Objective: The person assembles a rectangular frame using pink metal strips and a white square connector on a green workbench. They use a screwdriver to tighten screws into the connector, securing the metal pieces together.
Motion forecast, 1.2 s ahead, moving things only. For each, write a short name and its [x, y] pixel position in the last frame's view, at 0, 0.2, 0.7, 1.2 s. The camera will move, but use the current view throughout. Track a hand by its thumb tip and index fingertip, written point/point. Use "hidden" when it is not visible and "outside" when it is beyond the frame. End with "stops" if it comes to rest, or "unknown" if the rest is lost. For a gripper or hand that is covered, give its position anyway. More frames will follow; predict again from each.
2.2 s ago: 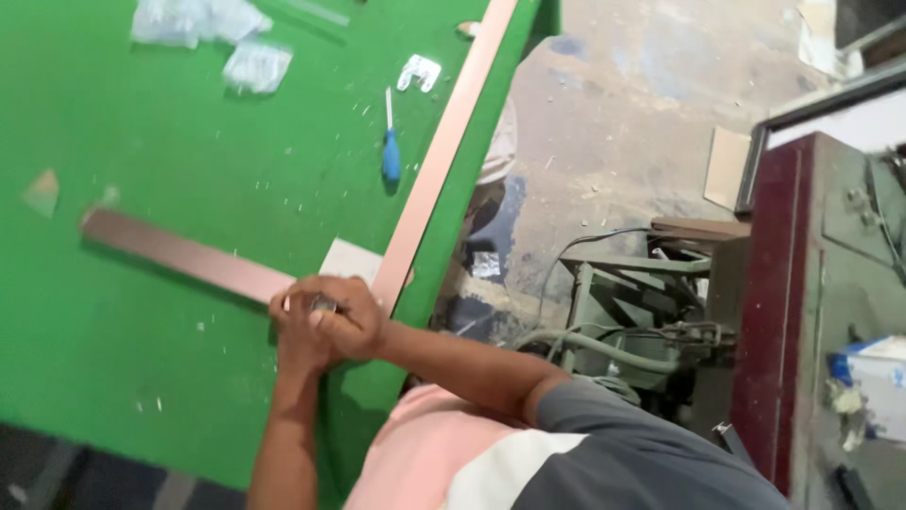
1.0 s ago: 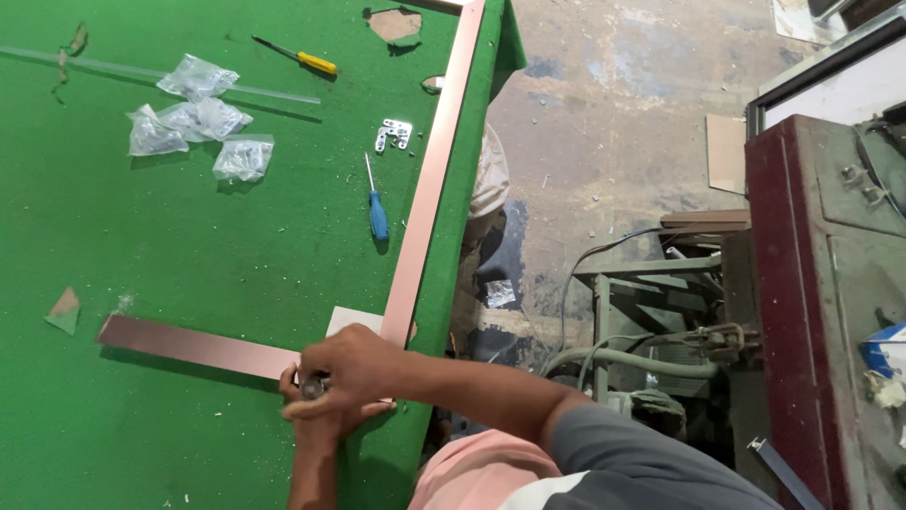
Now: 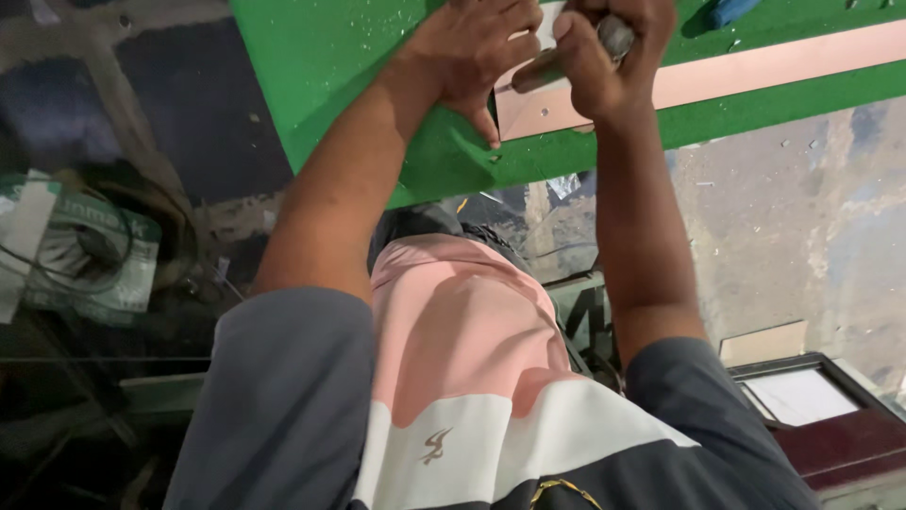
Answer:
silver metal-handled screwdriver: [573, 57] [574, 47] [538, 37] [506, 93]
left hand: [489, 140]/[528, 49] [489, 141]/[540, 40] [492, 129]/[540, 39] [500, 104]/[529, 51]
right hand: [561, 11]/[572, 17] outside [513, 5]/[502, 31] [492, 103]/[485, 94]

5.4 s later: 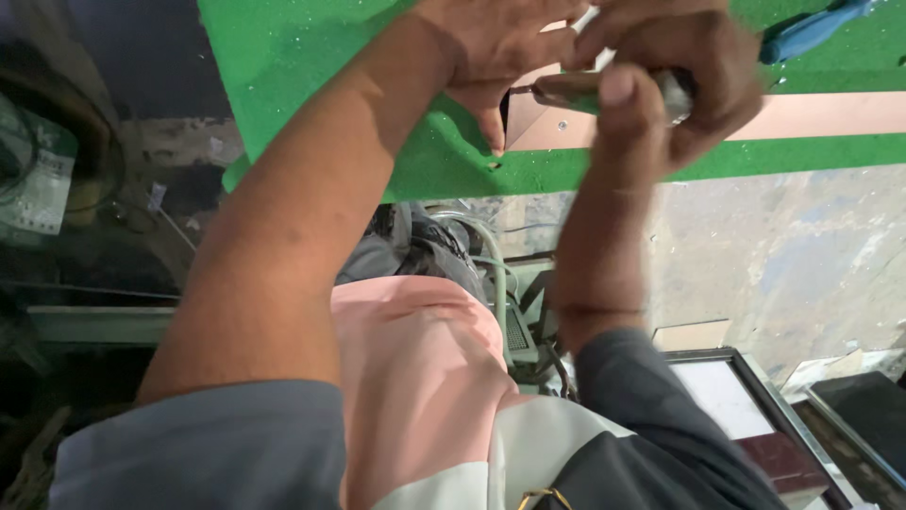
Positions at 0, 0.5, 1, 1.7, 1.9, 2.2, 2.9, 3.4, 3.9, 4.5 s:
silver metal-handled screwdriver: [597, 93] [605, 90] [605, 105] [611, 98] [624, 112] [615, 91] [596, 115] [609, 116] [592, 130] [610, 116]
right hand: [641, 68]/[626, 48] [665, 68]/[641, 68] [654, 82]/[637, 81] [643, 111]/[626, 73] [631, 124]/[644, 95] [666, 57]/[636, 52] [620, 126]/[606, 102] [634, 123]/[612, 118] [643, 99]/[627, 106] [653, 91]/[649, 91]

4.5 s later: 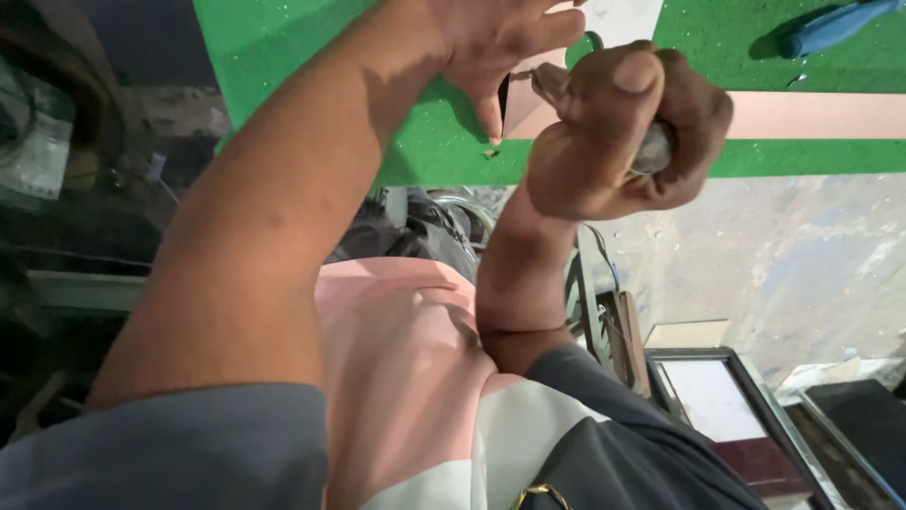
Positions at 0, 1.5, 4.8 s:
silver metal-handled screwdriver: [587, 111] [627, 113] hidden
right hand: [630, 87]/[631, 86] [620, 133]/[601, 126] unknown

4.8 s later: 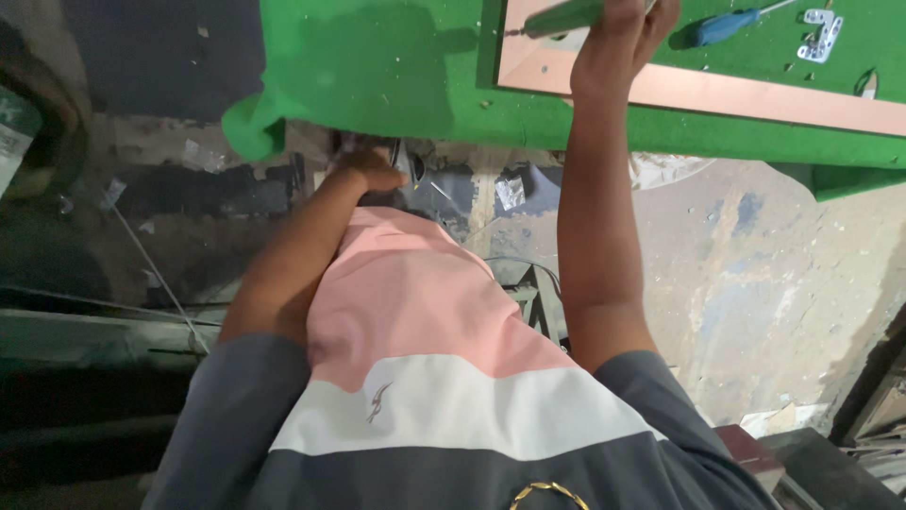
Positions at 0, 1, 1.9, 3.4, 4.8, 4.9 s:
silver metal-handled screwdriver: hidden outside outside outside [542, 186] [537, 205]
left hand: [412, 181]/[390, 150] [383, 191]/[374, 170] [586, 95]/[596, 72] [567, 105]/[581, 91] [522, 156]/[528, 138] [513, 123]/[507, 108]

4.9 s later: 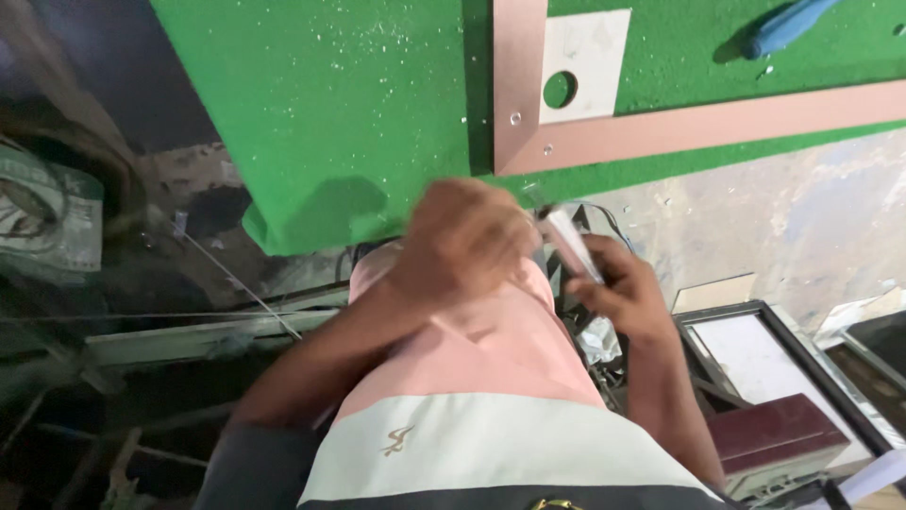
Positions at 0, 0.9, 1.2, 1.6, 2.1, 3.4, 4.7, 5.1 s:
silver metal-handled screwdriver: [571, 248] [632, 201] [584, 203] [640, 295] [647, 256] [635, 187] [621, 202] [613, 217]
left hand: [527, 238]/[519, 221] [522, 71]/[471, 99] [521, 62]/[482, 83] [525, 66]/[495, 81] [527, 57]/[496, 77] [496, 144]/[469, 153] [497, 153]/[475, 156] [497, 155]/[477, 161]
right hand: [573, 286]/[576, 245] [628, 176]/[643, 183] [576, 208]/[592, 218] [612, 275]/[626, 262] [600, 216]/[628, 197] [606, 221]/[649, 166] [725, 232]/[693, 224] [652, 277]/[635, 262]

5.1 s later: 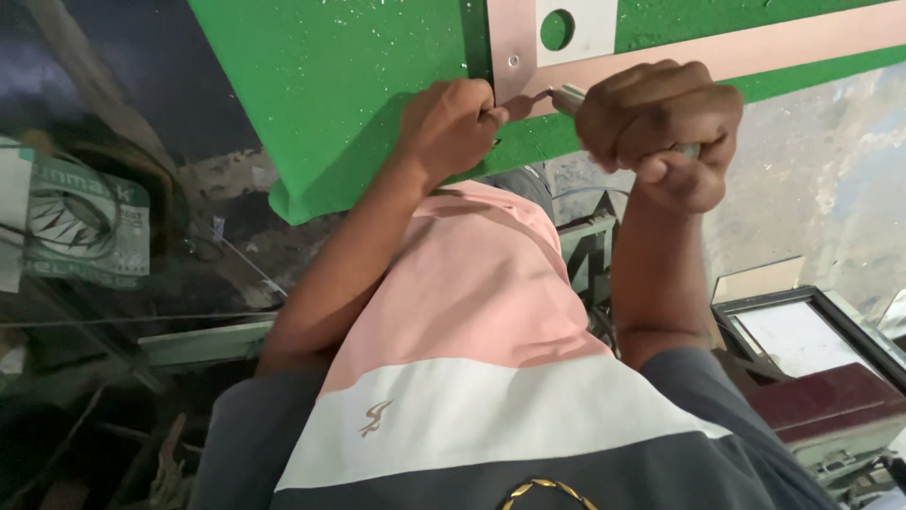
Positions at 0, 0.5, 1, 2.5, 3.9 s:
silver metal-handled screwdriver: [609, 118] [610, 119] [606, 105] [592, 89] [573, 101]
left hand: [504, 110]/[486, 120] [509, 106]/[479, 115] [513, 99]/[476, 111] [528, 88]/[507, 70] [580, 159]/[607, 136]
right hand: [649, 167]/[636, 168] [648, 126]/[625, 119] [642, 96]/[619, 97] [626, 65]/[598, 61] [609, 161]/[586, 153]

